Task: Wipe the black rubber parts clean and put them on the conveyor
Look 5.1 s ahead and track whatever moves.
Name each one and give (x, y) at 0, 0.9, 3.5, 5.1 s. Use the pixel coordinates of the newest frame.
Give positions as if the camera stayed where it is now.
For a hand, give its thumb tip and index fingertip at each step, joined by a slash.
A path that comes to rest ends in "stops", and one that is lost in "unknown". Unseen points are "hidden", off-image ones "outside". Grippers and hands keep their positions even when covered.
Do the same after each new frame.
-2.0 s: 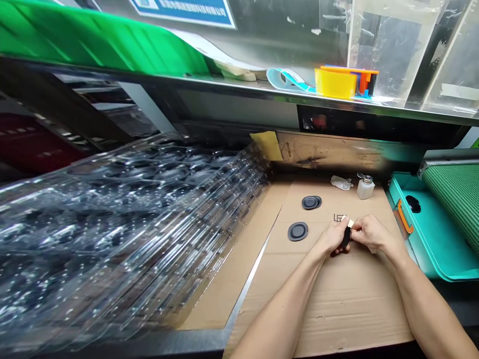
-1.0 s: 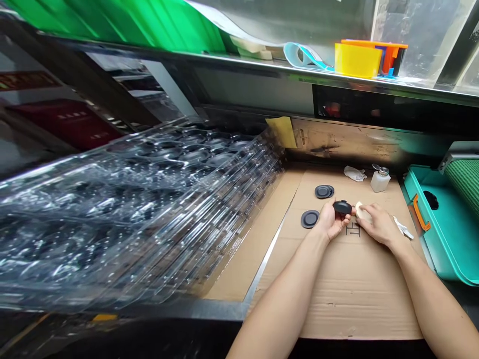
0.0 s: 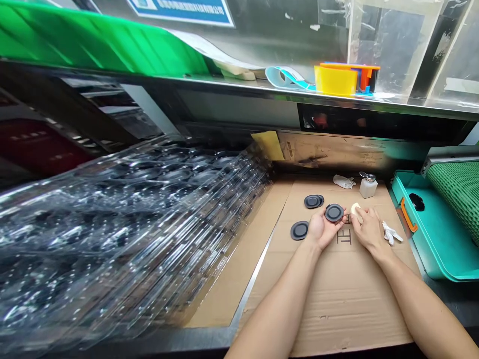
black oval rubber part: (335, 213) (336, 210) (297, 233) (297, 233)
black oval rubber part: hidden hidden (430, 187) (340, 221)
beige half-round sponge: (356, 211) (349, 216) hidden (347, 226)
left hand: (327, 207)/(338, 205) (334, 203)/(335, 197) (441, 181)/(426, 183) (350, 214)/(351, 213)
right hand: (354, 216)/(354, 211) (347, 223)/(348, 216) (352, 224)/(349, 221) unknown

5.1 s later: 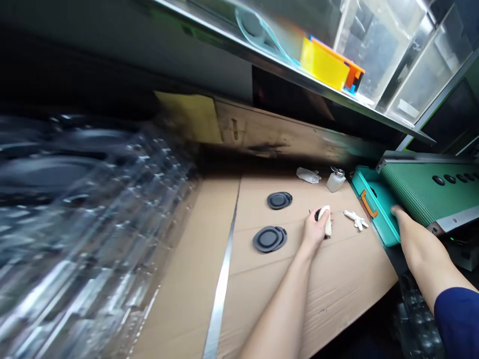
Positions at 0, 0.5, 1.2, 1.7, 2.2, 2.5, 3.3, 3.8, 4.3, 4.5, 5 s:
black oval rubber part: (319, 216) (321, 214) (314, 212) (309, 211) (311, 211) (309, 213) (310, 212) (317, 214) (317, 217) (313, 219) (314, 220)
beige half-round sponge: (326, 220) (328, 219) (320, 215) (316, 204) (317, 201) (316, 203) (322, 217) (320, 226) (325, 222) (316, 216) (315, 214)
left hand: (331, 209)/(327, 208) (333, 206)/(329, 205) (319, 207)/(323, 205) (306, 202)/(317, 198) (309, 205)/(317, 198) (308, 206)/(317, 200) (305, 204)/(315, 199) (313, 206)/(323, 205) stops

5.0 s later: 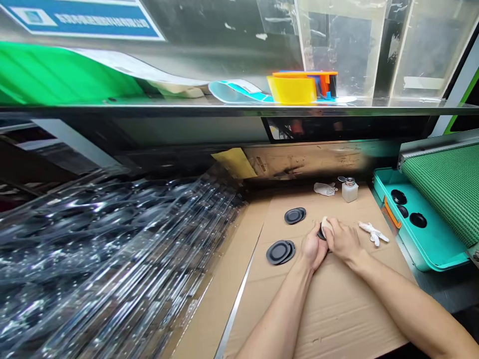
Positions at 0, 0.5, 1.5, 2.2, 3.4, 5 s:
black oval rubber part: (322, 232) (322, 230) (323, 225) (312, 222) (331, 240) (336, 246)
beige half-round sponge: (326, 225) (322, 228) (337, 234) (342, 229) hidden hidden
white cloth glove: (373, 233) (373, 233) (373, 233) (372, 236) (334, 225) hidden
left hand: (319, 220)/(330, 216) (320, 220)/(331, 215) (315, 219)/(325, 214) (303, 216)/(319, 211) (330, 219)/(339, 239) (335, 223)/(342, 242)
right hand: (330, 221)/(332, 216) (325, 226)/(327, 221) (336, 230)/(333, 228) (360, 225)/(362, 228) (336, 228)/(334, 232) unknown

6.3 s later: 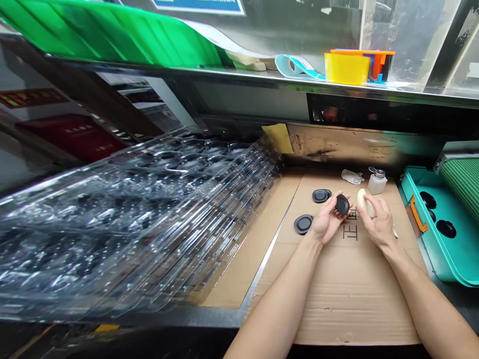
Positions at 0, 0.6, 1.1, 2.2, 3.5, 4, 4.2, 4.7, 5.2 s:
black oval rubber part: (342, 205) (352, 211) (347, 210) (312, 225) (311, 229) (308, 230) stops
black oval rubber part: hidden hidden hidden hidden outside outside outside (344, 209) (349, 211)
beige half-round sponge: (364, 201) hidden hidden (352, 219) (351, 221) (353, 217) (354, 216) (356, 213) (356, 205)
left hand: (336, 196)/(344, 192) (365, 219)/(348, 192) (360, 215)/(339, 188) (312, 212)/(304, 213) (318, 237)/(318, 219) outside outside (353, 205)/(350, 203) (347, 201)/(358, 200)
right hand: (357, 212)/(358, 199) (354, 223)/(356, 223) (353, 222)/(355, 221) (349, 226)/(352, 220) (347, 227)/(351, 221) unknown

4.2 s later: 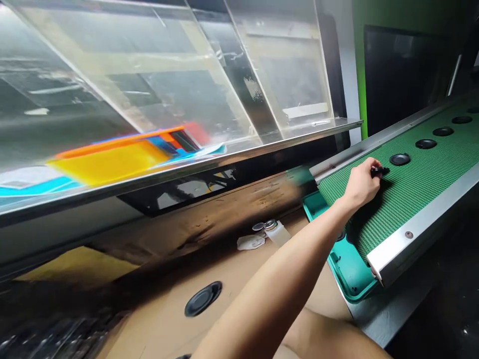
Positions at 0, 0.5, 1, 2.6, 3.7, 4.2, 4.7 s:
black oval rubber part: (379, 172) (214, 309) (236, 298) (250, 294) (247, 297) (246, 297) (249, 289)
beige half-round sponge: (236, 306) (233, 302) (192, 316) (229, 327) (221, 306) (220, 308) (229, 298)
left hand: (384, 175)/(381, 171) (219, 298)/(219, 296) (224, 289)/(239, 278) (235, 286)/(249, 281) (239, 287)/(252, 276) (238, 288)/(249, 280) (238, 285)/(250, 283)

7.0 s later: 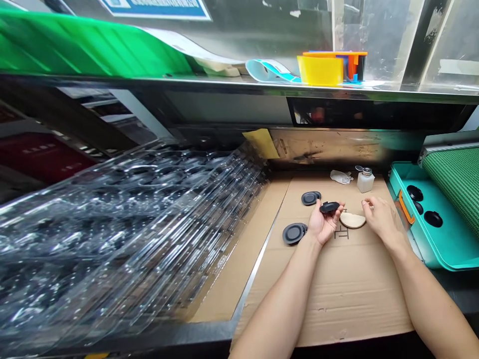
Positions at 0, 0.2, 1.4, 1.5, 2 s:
black oval rubber part: (329, 207) (329, 207) (346, 210) (344, 210) (340, 212)
white cloth glove: hidden hidden (363, 169) (363, 168) (347, 196)
left hand: (320, 200)/(338, 200) (321, 201)/(338, 199) (335, 194)/(346, 201) (332, 194)/(344, 201) (331, 196)/(346, 204)
right hand: (364, 203)/(364, 206) (369, 208)/(373, 208) (373, 170)/(370, 170) (374, 170)/(371, 169) (359, 196)/(358, 198)

